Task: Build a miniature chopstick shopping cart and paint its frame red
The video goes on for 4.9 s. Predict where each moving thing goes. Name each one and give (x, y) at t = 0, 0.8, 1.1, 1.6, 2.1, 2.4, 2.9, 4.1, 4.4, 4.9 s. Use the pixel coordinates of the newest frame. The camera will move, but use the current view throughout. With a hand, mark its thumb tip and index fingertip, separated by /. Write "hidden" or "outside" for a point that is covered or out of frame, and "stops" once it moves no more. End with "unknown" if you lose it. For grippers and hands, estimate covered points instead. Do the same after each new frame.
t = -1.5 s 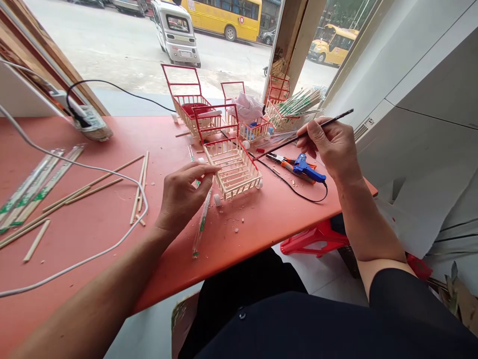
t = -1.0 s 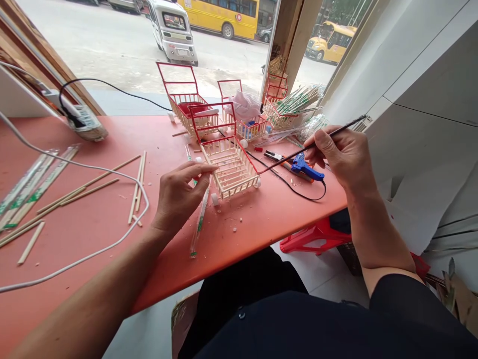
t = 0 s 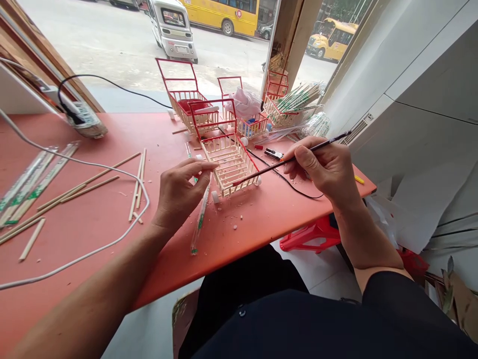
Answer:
thin dark paintbrush: (292, 159) (309, 155) (289, 163) (317, 153) (316, 154) (319, 155) (317, 154) (425, 160) (434, 169) (433, 180)
left hand: (210, 169)/(218, 170) (209, 170)/(219, 170) (209, 169)/(219, 170) (209, 170)/(218, 168) (209, 169)/(218, 167) (209, 169)/(218, 167) (208, 169)/(218, 167) (215, 164)/(221, 157) (245, 154)/(250, 148) (283, 172)/(281, 174)
right hand: (297, 148)/(286, 162) (312, 144)/(301, 158) (298, 151)/(287, 164) (323, 141)/(311, 155) (320, 145)/(309, 156) (323, 145)/(313, 156) (321, 145)/(310, 155) (436, 143)/(406, 154) (432, 157)/(404, 160) (433, 168)/(409, 171)

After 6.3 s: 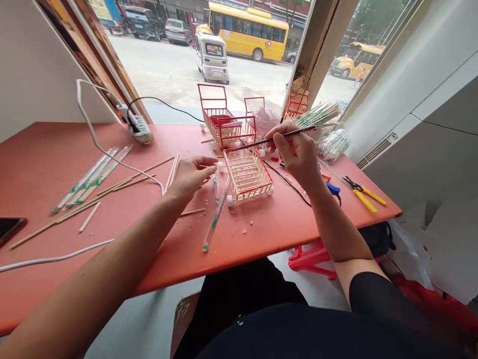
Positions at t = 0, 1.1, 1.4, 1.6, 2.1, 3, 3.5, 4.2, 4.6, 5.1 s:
thin dark paintbrush: (270, 140) (262, 149) (265, 150) (263, 150) (262, 151) (268, 153) (272, 152) (272, 147) (271, 148) (291, 94)
left hand: (219, 169)/(219, 164) (225, 169)/(226, 165) (226, 170)/(228, 167) (227, 171)/(229, 167) (229, 171)/(230, 168) stops
right hand: (273, 133)/(267, 142) (261, 148)/(256, 151) (264, 148)/(257, 152) (263, 148)/(257, 152) (262, 149)/(257, 153) (271, 149)/(265, 156) (273, 148)/(267, 156) (278, 136)/(275, 148) (276, 140)/(271, 151) (302, 82)/(292, 93)

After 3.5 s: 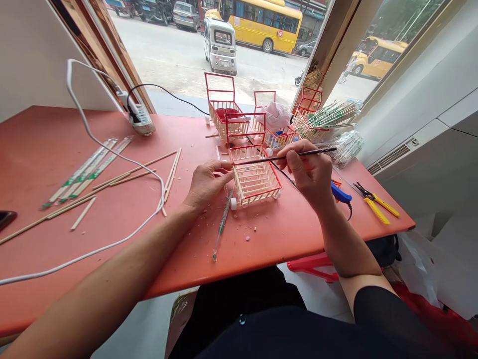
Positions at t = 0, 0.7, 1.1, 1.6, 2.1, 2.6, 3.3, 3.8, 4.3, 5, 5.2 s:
thin dark paintbrush: (285, 157) (285, 150) (284, 152) (311, 90) (251, 94) (256, 92) (251, 97) (300, 75) (281, 143) (280, 146) (280, 147)
right hand: (288, 152)/(279, 160) (295, 139)/(287, 151) (291, 144)/(283, 154) (326, 76)/(312, 88) (243, 89)/(247, 96) (248, 84)/(253, 92) (245, 92)/(248, 98) (315, 73)/(306, 77) (286, 136)/(279, 143) (283, 142)/(276, 149) (285, 143)/(277, 150)

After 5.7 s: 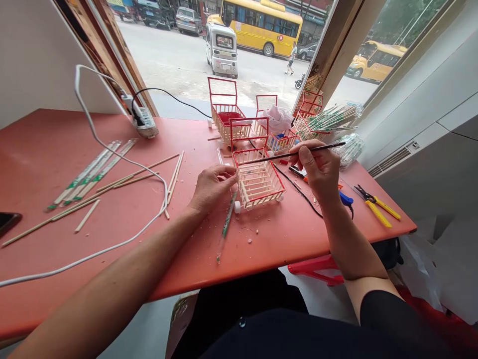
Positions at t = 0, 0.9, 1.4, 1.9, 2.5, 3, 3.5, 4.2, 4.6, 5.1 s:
thin dark paintbrush: (291, 154) (289, 157) (299, 165) (305, 168) (309, 171) (306, 170) (311, 173) (317, 180) (317, 180) (324, 180)
right hand: (298, 147)/(288, 154) (295, 150)/(286, 158) (305, 153)/(294, 164) (309, 157)/(298, 168) (313, 161)/(302, 172) (312, 160)/(300, 169) (312, 165)/(302, 176) (314, 172)/(308, 183) (314, 172)/(309, 184) (317, 173)/(311, 184)

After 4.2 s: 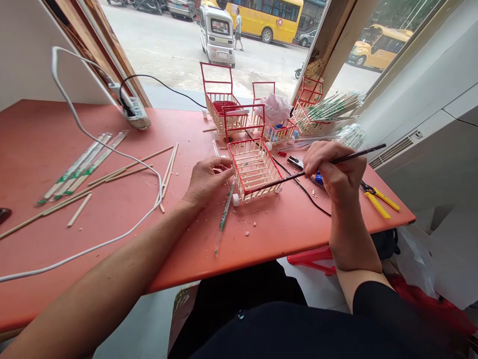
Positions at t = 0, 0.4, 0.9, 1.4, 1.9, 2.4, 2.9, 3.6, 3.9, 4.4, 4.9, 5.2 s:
thin dark paintbrush: (316, 170) (316, 170) (323, 170) (321, 172) (319, 170) (340, 154) (333, 152) (335, 150) (347, 147) (354, 145) stops
right hand: (313, 161)/(306, 172) (313, 161)/(307, 174) (317, 162)/(310, 174) (318, 163)/(308, 176) (314, 161)/(301, 171) (352, 135)/(331, 152) (342, 130)/(326, 151) (338, 128)/(323, 150) (347, 129)/(336, 146) (357, 129)/(345, 147) (353, 126)/(341, 148) (357, 127)/(344, 148)

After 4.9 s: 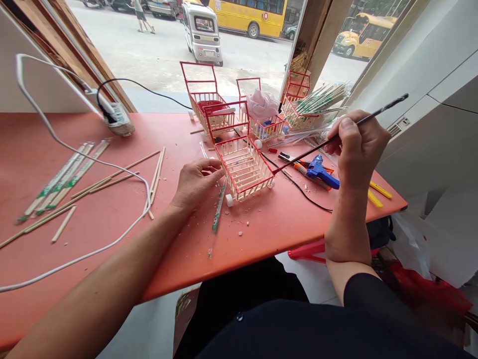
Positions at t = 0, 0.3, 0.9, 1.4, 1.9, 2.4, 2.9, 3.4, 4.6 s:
thin dark paintbrush: (340, 135) (339, 136) (359, 124) (310, 123) (358, 119) (314, 130) (336, 131) (325, 134) (363, 110)
left hand: (225, 171)/(227, 169) (225, 170)/(227, 169) (225, 171)/(227, 168) (225, 172)/(226, 168) (218, 168)/(221, 164) (203, 154)/(206, 148) (204, 153)/(206, 148) (230, 163)/(233, 149) (191, 125)/(192, 98)
right hand: (335, 116)/(326, 139) (340, 117)/(329, 139) (377, 105)/(348, 122) (315, 114)/(306, 124) (392, 103)/(359, 116) (330, 112)/(315, 128) (346, 108)/(333, 130) (347, 107)/(328, 126) (412, 106)/(372, 112)

